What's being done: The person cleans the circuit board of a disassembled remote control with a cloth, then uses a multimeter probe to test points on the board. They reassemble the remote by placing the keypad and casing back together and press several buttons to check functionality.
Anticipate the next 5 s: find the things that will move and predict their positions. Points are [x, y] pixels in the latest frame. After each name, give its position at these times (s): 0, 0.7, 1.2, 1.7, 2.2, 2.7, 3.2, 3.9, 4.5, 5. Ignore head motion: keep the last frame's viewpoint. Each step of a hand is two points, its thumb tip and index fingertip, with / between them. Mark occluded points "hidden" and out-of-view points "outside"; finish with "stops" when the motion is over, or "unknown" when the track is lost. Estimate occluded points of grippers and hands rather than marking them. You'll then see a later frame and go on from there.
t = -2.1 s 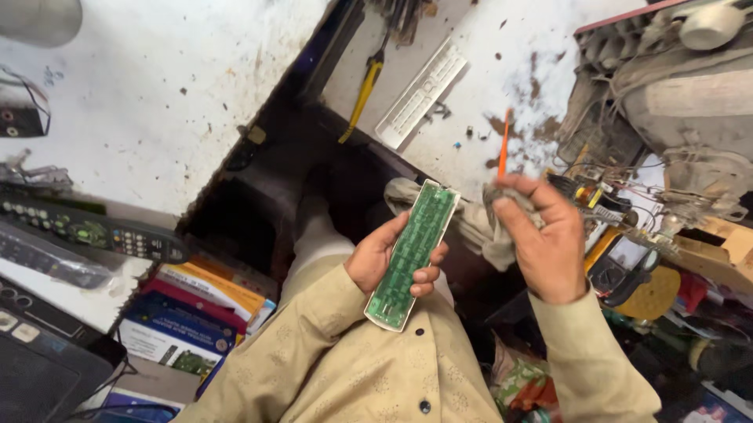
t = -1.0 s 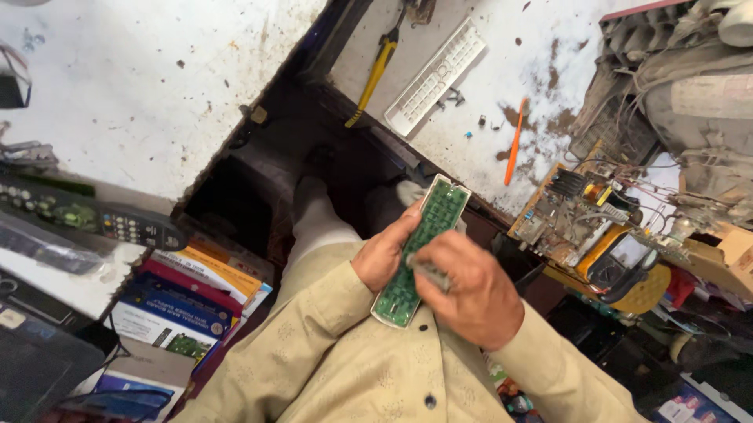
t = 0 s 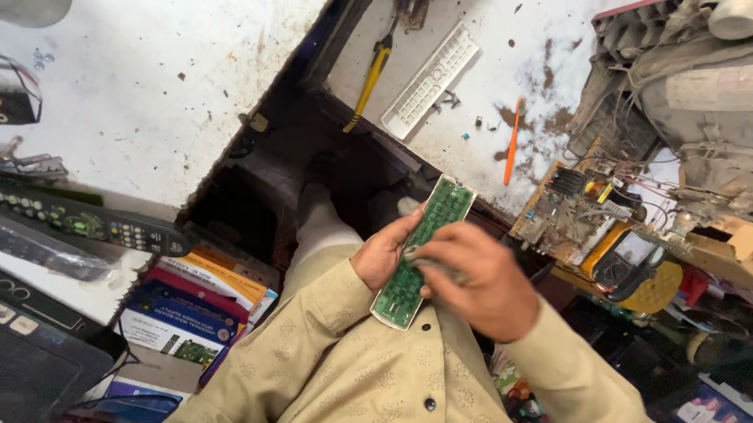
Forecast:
grey-beige cloth: [441, 266] [498, 214] [482, 256] [430, 233] [466, 214] [426, 266] [462, 260] [462, 268] [494, 224] [438, 279]
left hand: [415, 211]/[451, 208] [416, 211]/[452, 227] [416, 213]/[452, 220] [418, 216]/[451, 206] [428, 219]/[458, 208] [417, 210]/[447, 206] [425, 212]/[454, 204] [423, 220]/[451, 209] [425, 210]/[460, 229] [431, 203]/[458, 185]
right hand: [428, 267]/[423, 246] [540, 185]/[532, 176] [464, 261]/[462, 240] [421, 262]/[423, 243] [466, 211]/[471, 198] [423, 277]/[425, 256] [398, 315]/[404, 298] [400, 304]/[407, 286] [486, 227]/[485, 218] [435, 294]/[441, 279]

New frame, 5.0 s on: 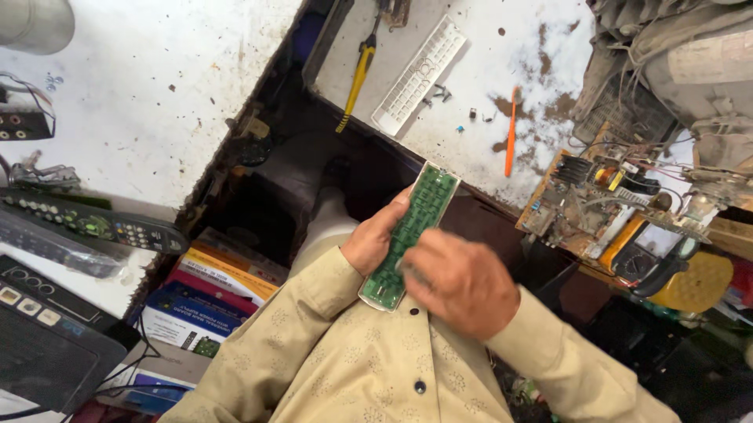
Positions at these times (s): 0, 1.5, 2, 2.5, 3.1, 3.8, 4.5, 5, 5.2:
grey-beige cloth: [411, 268] [496, 212] [468, 176] [512, 212] [470, 199] [524, 208] [458, 208] [438, 185] [423, 184]
right hand: [408, 283]/[413, 267] [493, 190]/[492, 183] [467, 174]/[474, 164] [539, 180]/[537, 170] [462, 185]/[466, 175] [566, 178]/[559, 169] [454, 211]/[461, 191] [439, 193]/[445, 174] [425, 204]/[433, 185]

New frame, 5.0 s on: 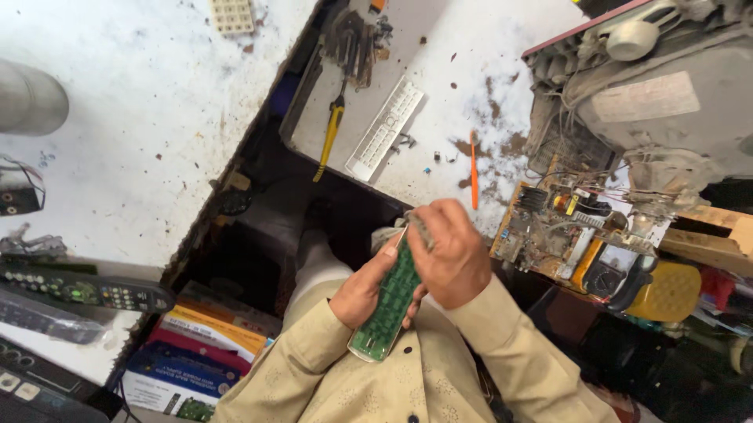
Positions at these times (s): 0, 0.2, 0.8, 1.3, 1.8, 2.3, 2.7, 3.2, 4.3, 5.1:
green remote circuit board in white casing: [392, 290] [386, 283] [386, 285] [379, 271] [455, 254] [469, 222] [432, 237] [329, 243] [321, 257] [204, 221]
grey-beige cloth: [408, 229] [392, 229] [398, 270] [440, 228] [532, 287] [531, 300] [423, 255] [627, 96] [481, 15] [481, 15]
rubber remote keypad with coloured buttons: [231, 12] [231, 12] [231, 12] [231, 12] [231, 12] [231, 12] [231, 12] [231, 12] [231, 12] [233, 30]
left hand: [388, 249]/[413, 228] [382, 245]/[409, 226] [375, 236]/[401, 218] [372, 223]/[408, 209] [438, 198]/[489, 200] [446, 173]/[489, 162] [414, 193]/[436, 170] [293, 203]/[327, 173] [298, 249]/[296, 233] [144, 203]/[194, 198]
right hand: [410, 236]/[414, 219] [398, 247]/[404, 229] [402, 280]/[402, 260] [490, 212]/[490, 208] [612, 248]/[601, 235] [565, 291]/[562, 266] [441, 262]/[443, 241] outside [383, 174]/[374, 163] [265, 13]/[253, 4]

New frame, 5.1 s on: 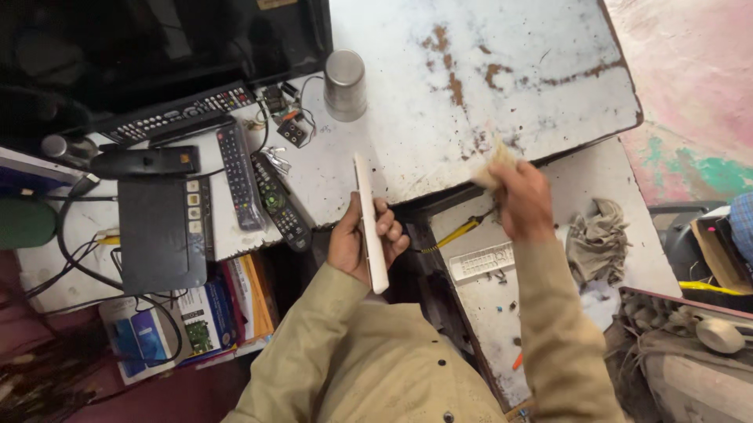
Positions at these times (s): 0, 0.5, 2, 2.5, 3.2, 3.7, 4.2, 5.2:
green remote circuit board in white casing: [369, 224] [459, 248] [491, 301] [479, 302] [487, 316] [490, 329] [493, 330] [488, 341]
rubber remote keypad with coloured buttons: [494, 162] [527, 227] [494, 296] [483, 316] [486, 309] [491, 324] [500, 328] [492, 339]
left hand: [351, 191]/[379, 209] [446, 217]/[464, 223] [485, 282]/[504, 266] [484, 315]/[489, 267] [492, 317]/[500, 281] [494, 325]/[505, 292] [498, 329]/[510, 296] [496, 347]/[512, 307]
right hand: [494, 159]/[488, 150] [524, 246]/[528, 225] [530, 272]/[536, 248] [511, 307]/[522, 304] [570, 251]/[539, 235] [525, 293]/[508, 274] [540, 296]/[564, 269] [532, 295]/[521, 285]

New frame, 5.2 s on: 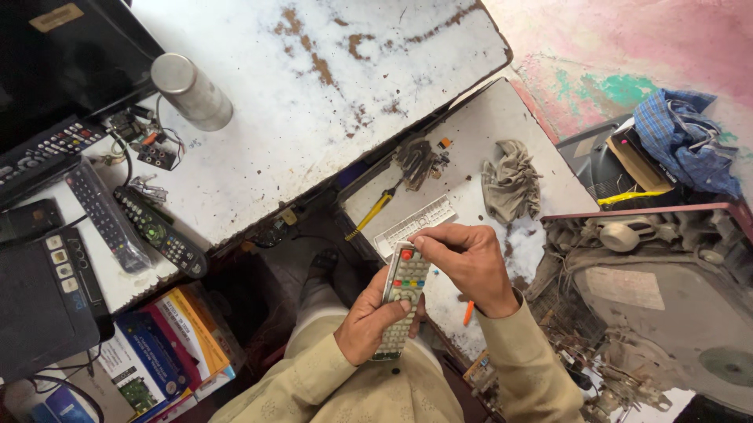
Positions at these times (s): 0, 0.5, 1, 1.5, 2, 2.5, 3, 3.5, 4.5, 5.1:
green remote circuit board in white casing: [399, 302] [397, 298] [391, 295] [382, 292] [378, 291] [342, 286] [270, 297] [286, 279] [430, 314] [441, 327]
rubber remote keypad with coloured buttons: [400, 298] [398, 296] [389, 294] [379, 297] [375, 296] [346, 303] [278, 318] [283, 281] [425, 331] [437, 344]
yellow-handled soldering iron: [381, 202] [381, 202] [381, 202] [381, 202] [381, 202] [381, 202] [387, 200] [434, 235] outside outside
left hand: [405, 305]/[416, 261] [401, 300]/[413, 261] [393, 296]/[403, 257] [382, 289]/[392, 254] [376, 288]/[386, 253] [335, 262]/[348, 255] [266, 283]/[277, 280] [302, 252]/[306, 261] [442, 300]/[442, 293] [453, 312]/[450, 308]
right hand: [422, 244]/[413, 238] [442, 227]/[418, 225] [410, 267]/[412, 250] [393, 276]/[391, 265] [383, 275]/[382, 262] [363, 306]/[351, 290] [356, 221]/[363, 197] [391, 224]/[409, 225] outside outside

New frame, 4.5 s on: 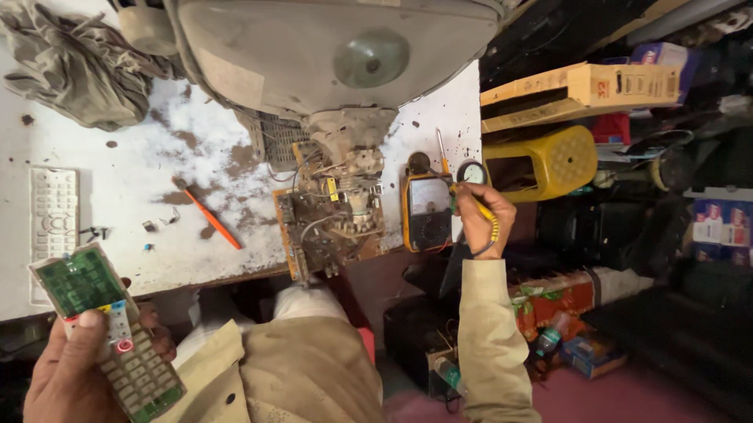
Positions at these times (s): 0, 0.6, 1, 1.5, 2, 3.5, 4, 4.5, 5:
green remote circuit board in white casing: [108, 334] [149, 319] [153, 317] [157, 315] [167, 303] [169, 314] [218, 305] [155, 383] [109, 407]
rubber remote keypad with coloured buttons: [125, 352] [166, 337] [169, 335] [171, 332] [178, 323] [184, 330] [220, 329] [148, 405] outside
yellow-handled soldering iron: [473, 200] [470, 186] [469, 185] [486, 200] [510, 234] [474, 192] [518, 236] [332, 277] [285, 277]
left hand: [89, 313]/[110, 289] [134, 297]/[151, 282] [136, 297]/[155, 278] [140, 295]/[158, 273] [158, 288]/[172, 266] [156, 294]/[173, 281] [213, 284]/[231, 277] [159, 349]/[193, 331] [107, 376]/[148, 349]
right hand: [461, 190]/[459, 186] [458, 177]/[456, 173] [457, 176]/[455, 173] [497, 193]/[492, 193] [523, 227]/[516, 235] [463, 183]/[459, 177] [540, 230]/[526, 237] [358, 271]/[342, 262] [310, 265]/[296, 258]

